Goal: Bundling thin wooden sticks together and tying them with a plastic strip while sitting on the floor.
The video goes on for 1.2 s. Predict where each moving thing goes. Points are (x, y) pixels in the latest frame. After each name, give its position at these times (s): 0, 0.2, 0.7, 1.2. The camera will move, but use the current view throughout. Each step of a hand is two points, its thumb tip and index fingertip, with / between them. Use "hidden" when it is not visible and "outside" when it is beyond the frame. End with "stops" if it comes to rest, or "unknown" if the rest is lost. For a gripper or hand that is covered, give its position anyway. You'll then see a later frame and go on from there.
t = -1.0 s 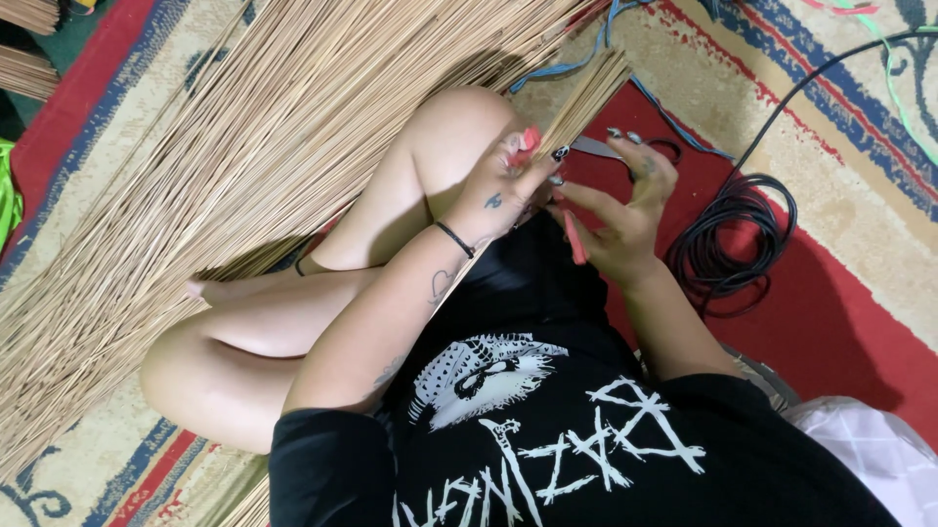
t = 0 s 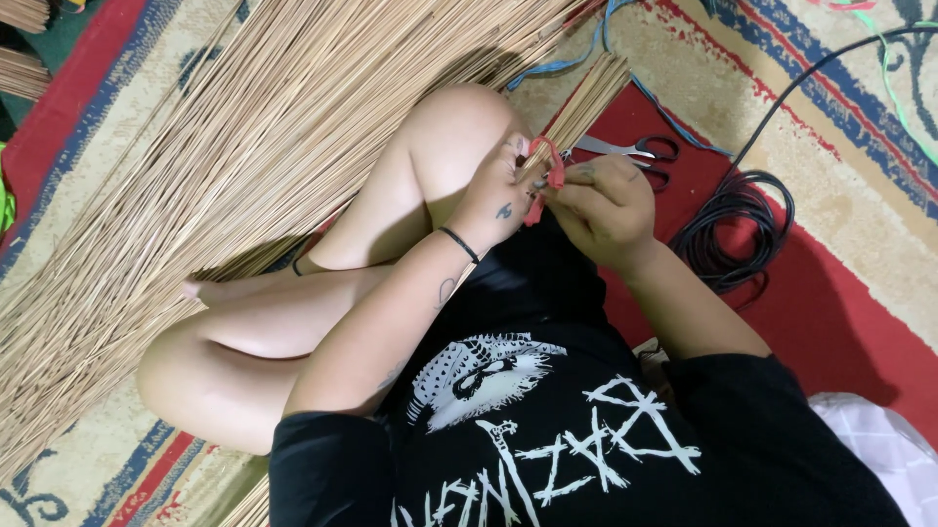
red plastic strip: (553, 158) (539, 143) (546, 137) (560, 148)
left hand: (542, 165)/(537, 160) (546, 156)/(533, 157) (554, 158)/(534, 162) (549, 146)/(547, 158)
right hand: (546, 191)/(548, 191) (559, 158)/(549, 168) (589, 143)/(594, 139) (589, 142)/(593, 133)

